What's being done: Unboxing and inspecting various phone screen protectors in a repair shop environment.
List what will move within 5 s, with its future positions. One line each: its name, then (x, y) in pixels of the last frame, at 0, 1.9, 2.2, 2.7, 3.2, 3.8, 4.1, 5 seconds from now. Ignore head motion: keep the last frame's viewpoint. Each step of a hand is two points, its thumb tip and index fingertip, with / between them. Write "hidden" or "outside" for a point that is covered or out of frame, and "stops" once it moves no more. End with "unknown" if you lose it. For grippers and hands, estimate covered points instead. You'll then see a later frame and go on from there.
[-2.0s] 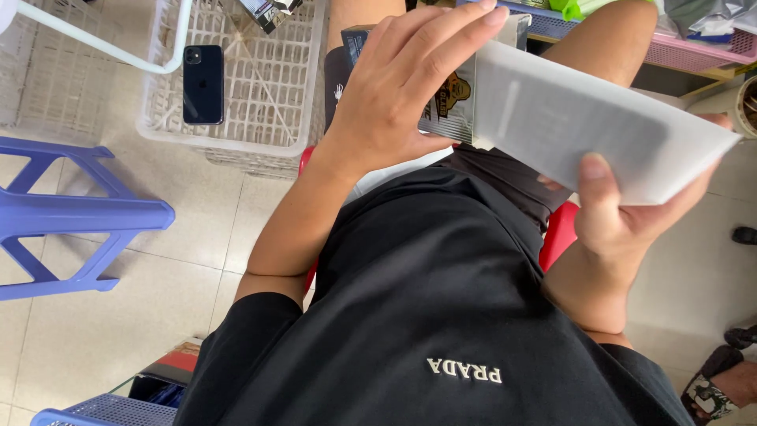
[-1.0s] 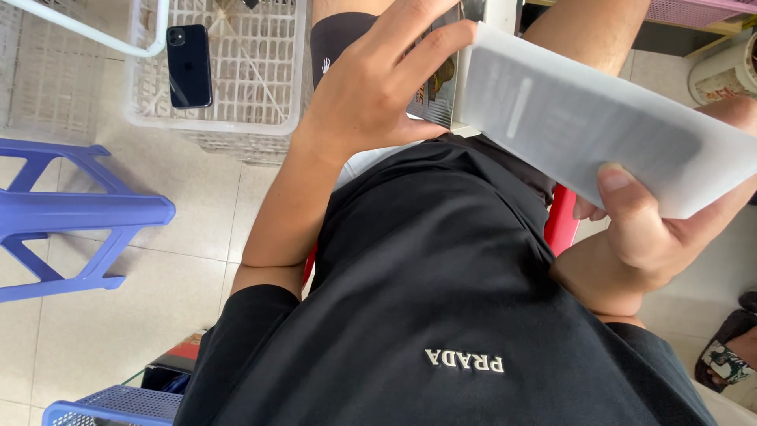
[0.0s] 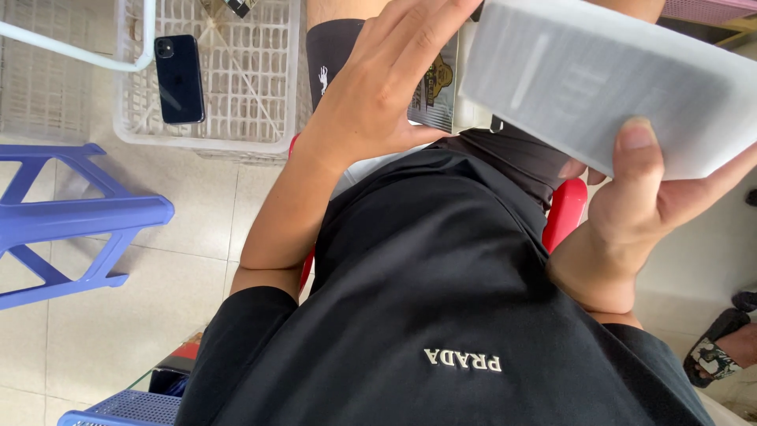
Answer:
screen protector box with gorilla logo: (431, 78) (309, 19) (278, 30) (264, 41) (258, 71) stops
white paper sleeve: (373, 168) (379, 124) (376, 108) (397, 88) (464, 152) (506, 126) (511, 127) (511, 110)
left hand: (446, 136)/(467, 9) (326, 44)/(294, 0) (298, 48)/outside (308, 47)/outside (458, 192)/(503, 120) (502, 158)/(525, 148) (496, 164)/(543, 121) (483, 150)/(526, 116)
right hand: (628, 132)/(734, 86) (406, 123)/(418, 81) (416, 82)/(417, 70) (442, 59)/(453, 40) (533, 89)/(568, 92) (531, 117)/(592, 105) (566, 127)/(580, 87) (561, 83)/(533, 80)

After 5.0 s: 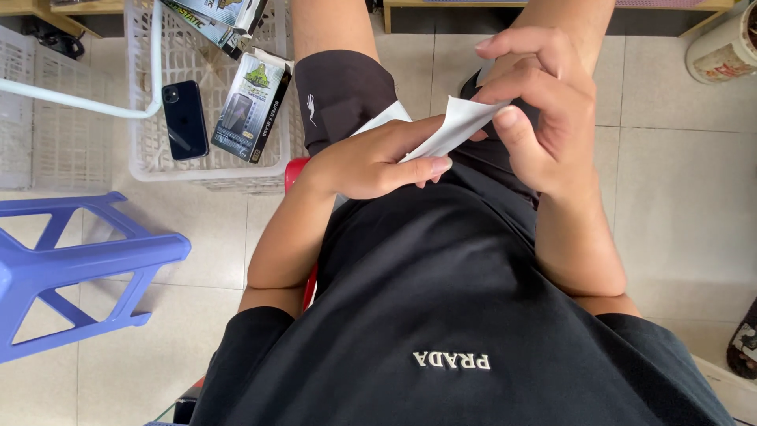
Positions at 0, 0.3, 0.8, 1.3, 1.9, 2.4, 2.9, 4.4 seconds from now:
white paper sleeve: (452, 130) (445, 121) (447, 140) (414, 96) (395, 59) (339, 52) (397, 72) (412, 123)
black HD screen protector: hidden hidden hidden (643, 106) (433, 112) (396, 87) (434, 130) (556, 86)
left hand: (445, 167)/(483, 132) (438, 158)/(472, 118) (438, 172)/(463, 140) (419, 145)/(436, 134) (392, 111)/(464, 132) (344, 66)/(436, 66) (401, 94)/(461, 142) (419, 117)/(406, 97)
right hand: (497, 103)/(480, 100) (493, 139)/(480, 115) (478, 141)/(476, 118) (718, 78)/(694, 71) (488, 144)/(520, 57) (399, 253)/(359, 188) (492, 188)/(421, 92) (638, 87)/(680, 56)

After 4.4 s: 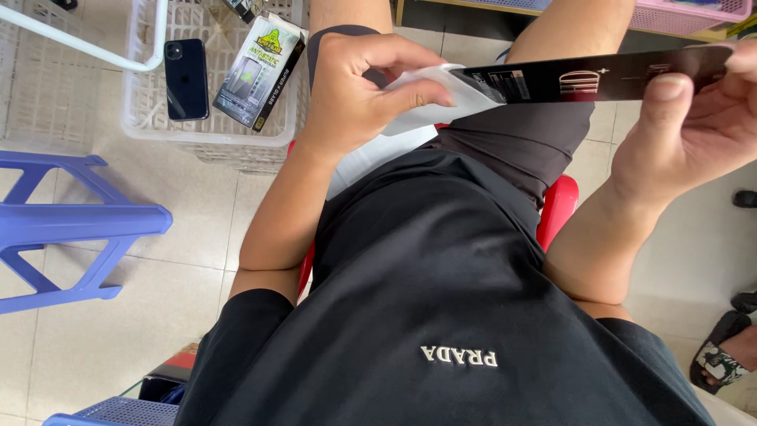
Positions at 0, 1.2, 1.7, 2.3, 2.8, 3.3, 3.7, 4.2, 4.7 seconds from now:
screen protector box with gorilla logo: (260, 72) hidden (268, 54) (373, 53) (370, 54) (401, 101) (327, 34) (280, 79) (271, 76)
white paper sleeve: (438, 101) (450, 86) (483, 66) (575, 73) (521, 76) hidden hidden hidden hidden
white paper sleeve: (378, 156) (378, 156) (378, 156) (378, 156) (378, 156) (378, 156) (372, 141) (375, 135) (377, 123)
right hand: (672, 84)/(715, 57) (486, 83)/(484, 68) (539, 63)/(554, 43) (598, 111)/(685, 99) (558, 91)/(606, 65) (532, 99)/(530, 43) (405, 131)/(416, 97) (418, 109)/(434, 107) (425, 86)/(433, 76)

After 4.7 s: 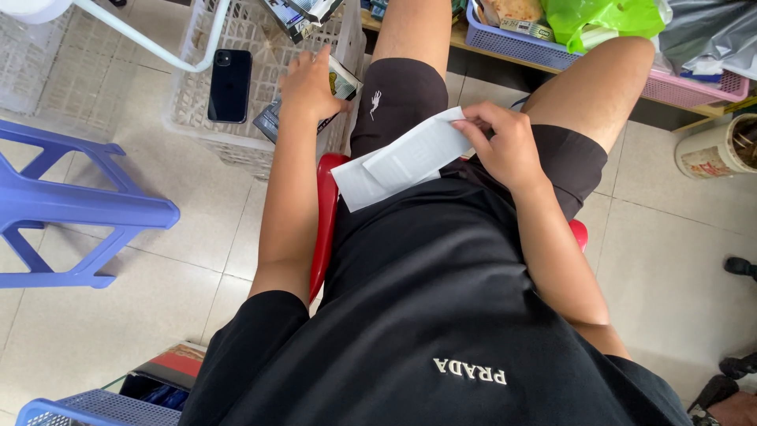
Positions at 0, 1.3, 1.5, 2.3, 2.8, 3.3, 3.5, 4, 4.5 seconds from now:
white paper sleeve: (414, 151) (502, 152) (502, 154) (458, 76) (397, 53) (444, 132) (462, 161) (461, 176) (495, 188)
black HD screen protector: hidden hidden hidden (485, 97) (434, 76) (471, 91) (484, 130) (485, 141) (522, 182)
white paper sleeve: (357, 189) (357, 189) (357, 189) (357, 189) (412, 168) (414, 160) stops
left hand: (352, 106)/(330, 40) (490, 195)/(517, 153) (490, 195)/(516, 151) (453, 123)/(505, 111) (393, 68)/(473, 67) (421, 80)/(496, 85) (433, 111)/(530, 127) (437, 111)/(525, 117) (491, 141)/(545, 199)
right hand: (454, 125)/(463, 118) (522, 155)/(521, 144) (529, 152)/(532, 138) (557, 87)/(548, 82) (432, 157)/(437, 138) (475, 194)/(460, 137) (477, 274)/(457, 207) (491, 282)/(452, 203) (575, 123)/(536, 77)

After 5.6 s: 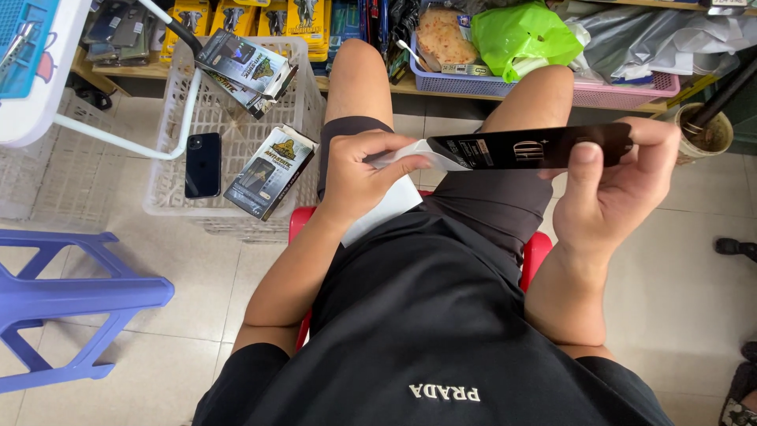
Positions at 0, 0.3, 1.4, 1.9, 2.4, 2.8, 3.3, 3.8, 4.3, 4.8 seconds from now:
screen protector box with gorilla logo: (271, 173) (271, 173) (271, 173) (271, 173) (276, 173) (332, 117) (371, 144) (384, 165) (385, 170) (311, 122)
white paper sleeve: (416, 156) (416, 161) (404, 170) (405, 183) (395, 205) (486, 138) (497, 160) (442, 163) hidden hidden
black HD screen protector: (529, 149) (496, 145) hidden hidden hidden hidden hidden hidden hidden hidden
left hand: (424, 163)/(418, 146) (420, 162)/(418, 140) (420, 166)/(423, 151) (349, 110)/(338, 111) (309, 176)/(286, 131) (367, 132)/(325, 66) (400, 163)/(379, 112) (415, 195)/(409, 112) (398, 230)/(375, 109) (333, 145)/(304, 77)
right hand: (585, 142)/(612, 144) (526, 133)/(571, 120) (433, 179)/(435, 162) (422, 181)/(426, 171) (402, 211)/(411, 191) (489, 163)/(528, 137) (514, 192)/(588, 168) (462, 218)/(478, 156) (413, 163)/(411, 144) (400, 196)/(410, 175)

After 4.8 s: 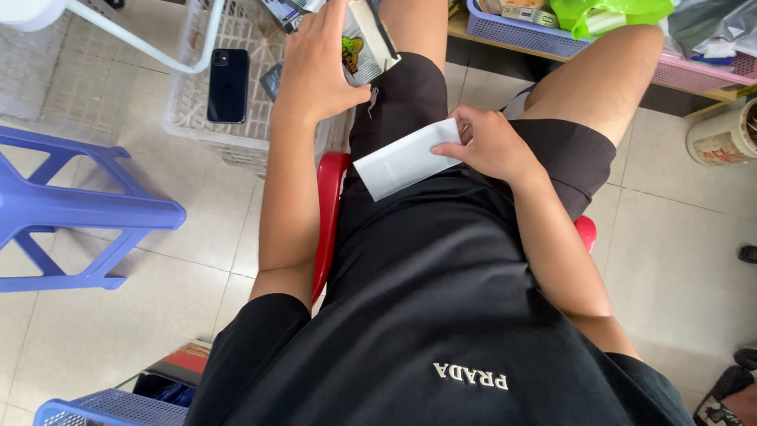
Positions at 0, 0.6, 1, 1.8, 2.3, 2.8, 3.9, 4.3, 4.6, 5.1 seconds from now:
screen protector box with gorilla logo: (355, 50) (298, 97) stops
white paper sleeve: (410, 159) (388, 162) (415, 149) (479, 143) (481, 129) (475, 128) (472, 137) (476, 125) (465, 136) (418, 169)
black HD screen protector: hidden hidden hidden hidden hidden hidden (542, 125) (518, 142) (505, 151) (448, 128)
left hand: (369, 85)/outside (338, 107)/(319, 33) (426, 87)/(466, 95) (487, 171)/(512, 151) (484, 164)/(508, 138) (484, 163)/(513, 126) (478, 171)/(499, 138) (480, 135)/(517, 116) (471, 166)/(524, 155) (396, 115)/(476, 113)
right hand: (434, 153)/(448, 131) (401, 153)/(405, 134) (441, 137)/(467, 115) (505, 126)/(525, 111) (518, 126)/(518, 98) (536, 113)/(506, 93) (561, 119)/(585, 114) (574, 105)/(596, 100) (541, 110)/(577, 72) (441, 281)/(420, 213)

